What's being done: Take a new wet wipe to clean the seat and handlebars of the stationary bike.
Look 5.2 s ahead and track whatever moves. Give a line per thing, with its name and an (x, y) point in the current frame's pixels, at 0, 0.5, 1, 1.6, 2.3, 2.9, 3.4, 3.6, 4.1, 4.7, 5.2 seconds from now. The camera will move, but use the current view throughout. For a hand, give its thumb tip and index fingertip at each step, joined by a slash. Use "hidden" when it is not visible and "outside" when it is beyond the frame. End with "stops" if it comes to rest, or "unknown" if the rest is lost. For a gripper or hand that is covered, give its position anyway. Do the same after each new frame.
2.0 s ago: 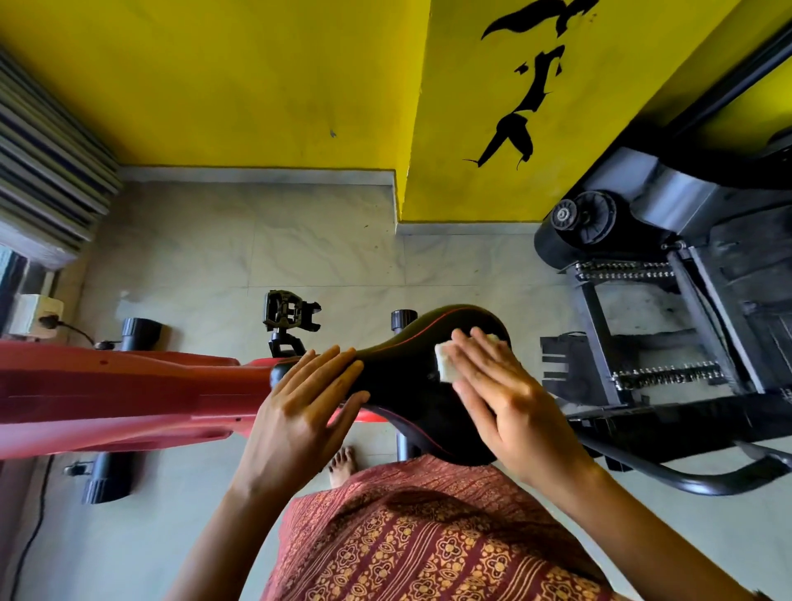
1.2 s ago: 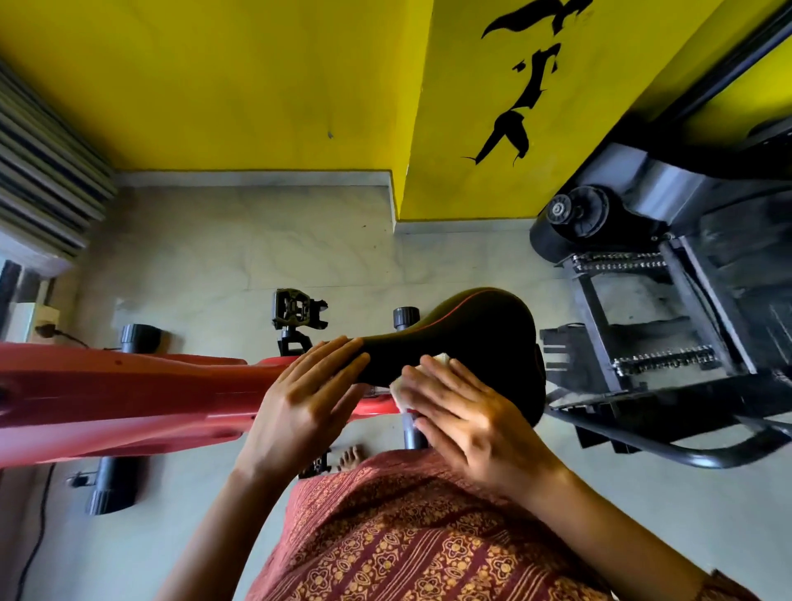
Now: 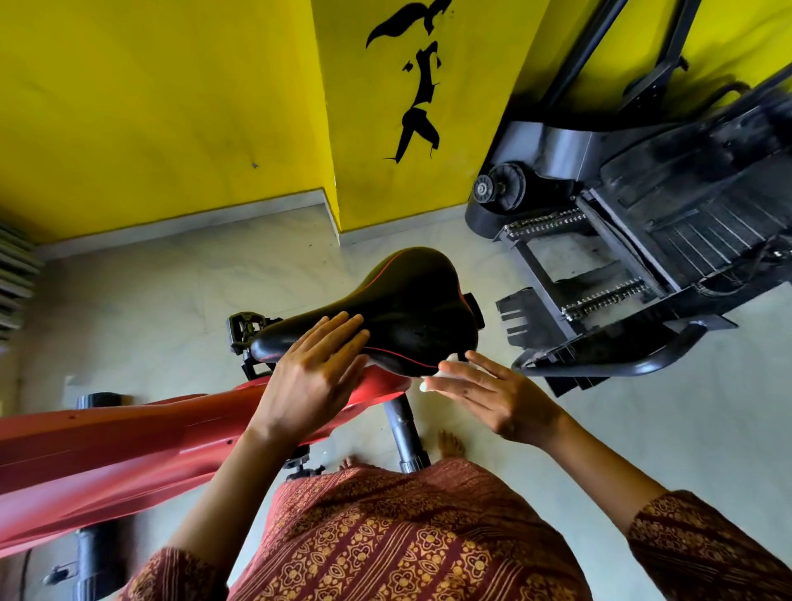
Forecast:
white wet wipe: (438, 373) (475, 311) (460, 286) (414, 300) (434, 382) (448, 342) (440, 359) (379, 329) (387, 364) (459, 348) (452, 293)
left hand: (361, 353)/(358, 330) (386, 346)/(375, 325) (384, 348)/(375, 326) (374, 348)/(369, 324) (359, 355)/(346, 322) (357, 355)/(344, 321) (357, 355)/(344, 322) (344, 352)/(335, 324) (328, 353)/(323, 329) (328, 353)/(323, 329) (363, 343)/(357, 323)
right hand: (462, 382)/(435, 372) (477, 326)/(469, 314) (464, 295)/(452, 279) (422, 318)/(416, 293) (450, 393)/(436, 364) (456, 357)/(451, 322) (464, 373)/(446, 342) (402, 349)/(385, 313) (406, 375)/(374, 358) (477, 352)/(461, 319) (460, 311)/(459, 276)

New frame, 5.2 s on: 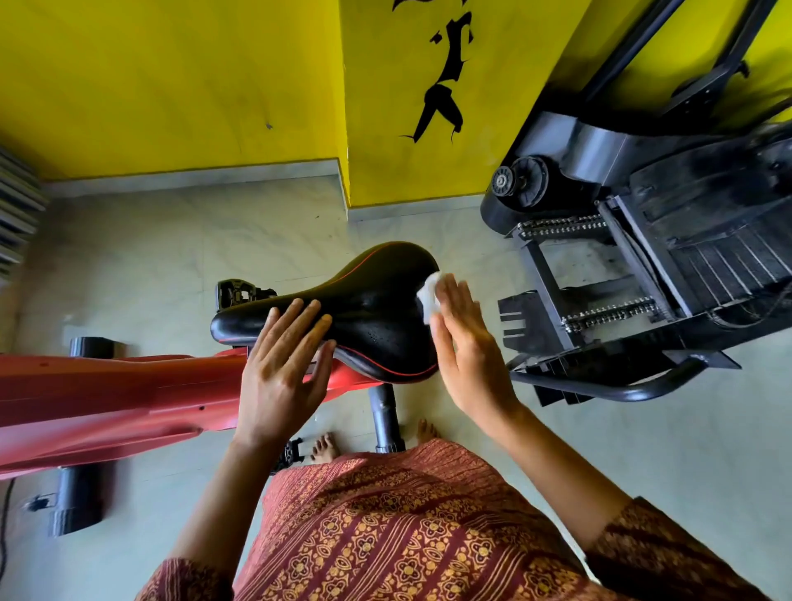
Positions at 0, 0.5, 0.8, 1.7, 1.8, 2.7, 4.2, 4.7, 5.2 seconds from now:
white wet wipe: (429, 297) (379, 292) (300, 312) hidden hidden (299, 336) (234, 305) (337, 265) (431, 268)
left hand: (326, 337)/(323, 315) (248, 337)/(237, 315) (246, 339)/(236, 316) (237, 348)/(229, 333) (235, 349)/(227, 334) (228, 345)/(219, 328) (229, 339)/(219, 310) (314, 312)/(311, 290) (375, 295)/(366, 272)
right hand: (434, 318)/(441, 280) (373, 312)/(375, 279) (323, 329)/(310, 293) (271, 300)/(281, 295) (257, 316)/(259, 299) (325, 356)/(289, 341) (253, 334)/(235, 311) (345, 292)/(334, 280) (431, 274)/(431, 253)

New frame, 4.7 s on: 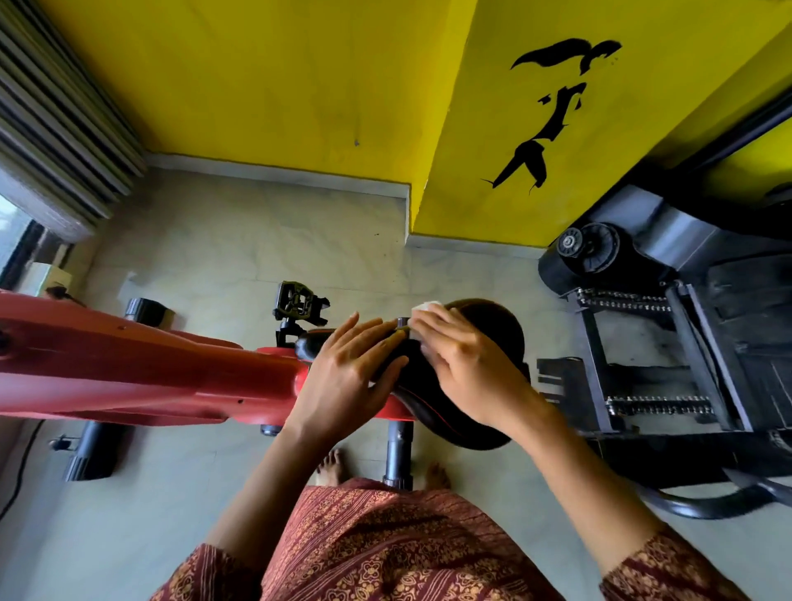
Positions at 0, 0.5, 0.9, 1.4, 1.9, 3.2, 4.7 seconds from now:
white wet wipe: (427, 311) (516, 334) (516, 370) (495, 300) (474, 300) (374, 349) (489, 434)
left hand: (399, 354)/(397, 330) (461, 351)/(453, 324) (460, 350)/(456, 323) (444, 353)/(440, 329) (410, 349)/(406, 332) (303, 361)/(302, 337) (394, 374)/(396, 349)
right hand: (430, 339)/(419, 324) (516, 341)/(517, 318) (517, 380)/(520, 354) (484, 337)/(481, 311) (467, 320)/(466, 308) (391, 384)/(374, 339) (491, 454)/(490, 436)

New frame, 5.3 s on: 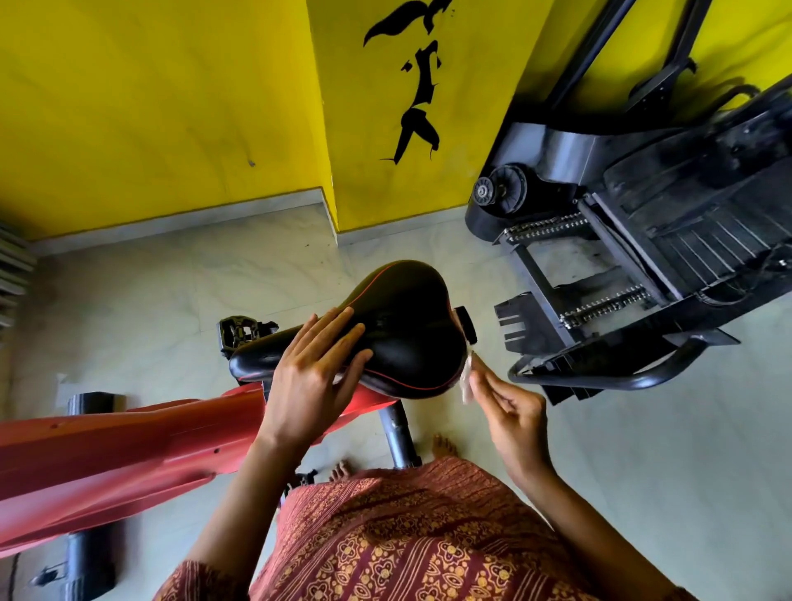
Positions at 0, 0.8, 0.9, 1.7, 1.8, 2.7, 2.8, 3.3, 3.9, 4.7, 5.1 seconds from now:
white wet wipe: (467, 377) (358, 338) (387, 347) (344, 326) (390, 290) (435, 329) (382, 365) (365, 367) (333, 379) (443, 313) (431, 337)
left hand: (364, 348)/(357, 323) (334, 360)/(326, 330) (332, 359)/(322, 328) (329, 361)/(320, 329) (329, 362)/(320, 330) (360, 354)/(350, 326) (355, 354)/(347, 324) (337, 362)/(333, 331) (314, 361)/(316, 335) (320, 356)/(317, 331) (338, 341)/(336, 320)
right hand: (468, 376)/(464, 357) (366, 384)/(353, 355) (403, 373)/(392, 344) (366, 347)/(349, 326) (397, 315)/(383, 295) (418, 378)/(415, 349) (391, 410)/(382, 387) (382, 396)/(361, 365) (369, 390)/(341, 371) (440, 323)/(440, 293) (431, 352)/(428, 317)

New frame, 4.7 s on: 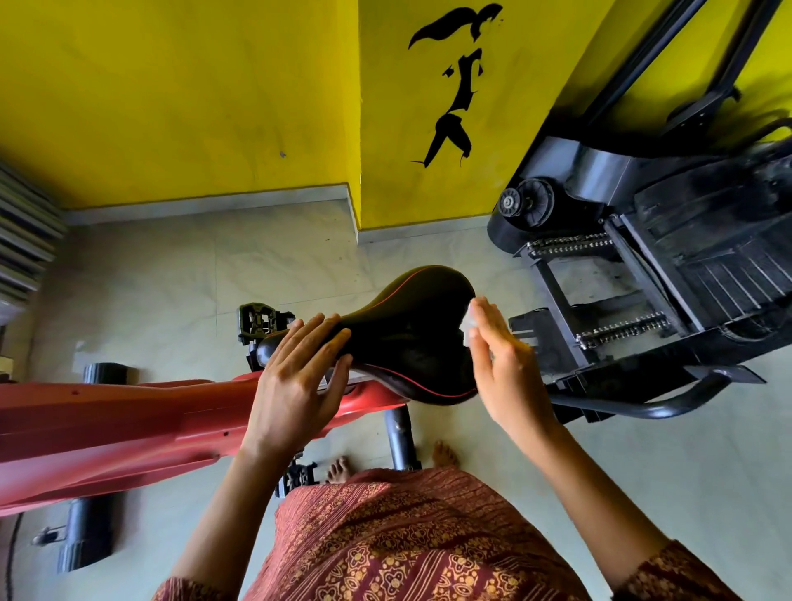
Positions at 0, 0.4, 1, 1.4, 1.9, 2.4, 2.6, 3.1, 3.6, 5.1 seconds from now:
white wet wipe: (470, 322) (456, 345) (419, 296) (369, 312) (305, 332) (383, 352) (362, 351) (427, 379) (346, 445) hidden
left hand: (346, 352)/(344, 327) (365, 339)/(363, 318) (303, 352)/(290, 330) (275, 365)/(267, 350) (264, 369)/(257, 355) (297, 367)/(283, 333) (320, 360)/(313, 333) (316, 361)/(319, 336) (257, 505)/(249, 470) unknown
right hand: (467, 332)/(468, 302) (455, 360)/(455, 325) (418, 312)/(410, 287) (273, 326)/(284, 349) (318, 330)/(300, 323) (405, 377)/(372, 352) (386, 378)/(354, 355) (441, 403)/(421, 381) (341, 451)/(336, 430) unknown

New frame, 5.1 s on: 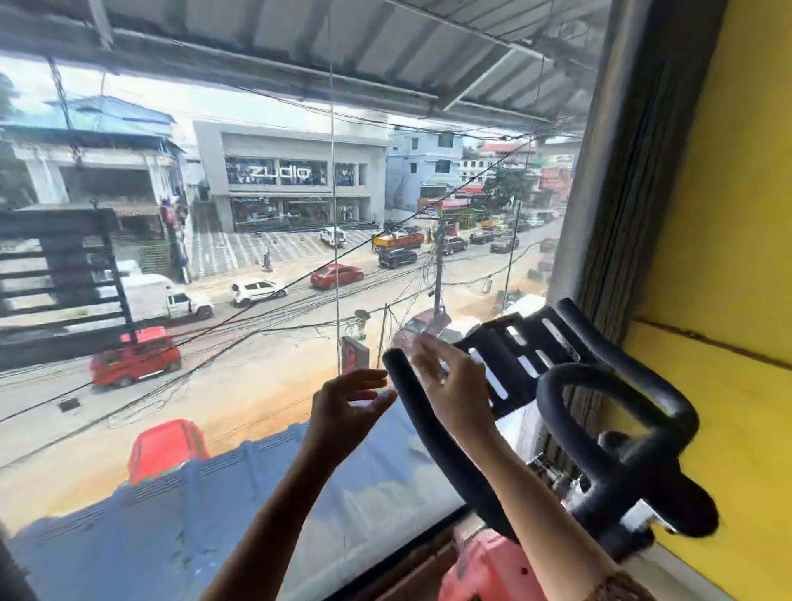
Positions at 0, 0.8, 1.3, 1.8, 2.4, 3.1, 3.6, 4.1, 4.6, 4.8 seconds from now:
white wet wipe: (428, 340) (410, 346) (401, 350) (454, 433) (517, 497) (602, 471) (597, 478) (588, 491) (554, 513) (597, 495)
left hand: (391, 395)/(387, 378) (394, 380)/(374, 339) (398, 386)/(388, 345) (415, 420)/(410, 379) (455, 462)/(451, 431) (541, 519)/(525, 492) (538, 519)/(523, 492) (540, 522)/(523, 491) (540, 521)/(522, 489) (532, 522)/(515, 486)
right hand: (417, 357)/(416, 341) (389, 369)/(382, 343) (398, 363)/(400, 341) (440, 450)/(444, 420) (515, 518)/(515, 487) (614, 491)/(597, 456) (600, 503)/(590, 465) (588, 525)/(578, 484) (570, 547)/(559, 497) (609, 524)/(603, 478)

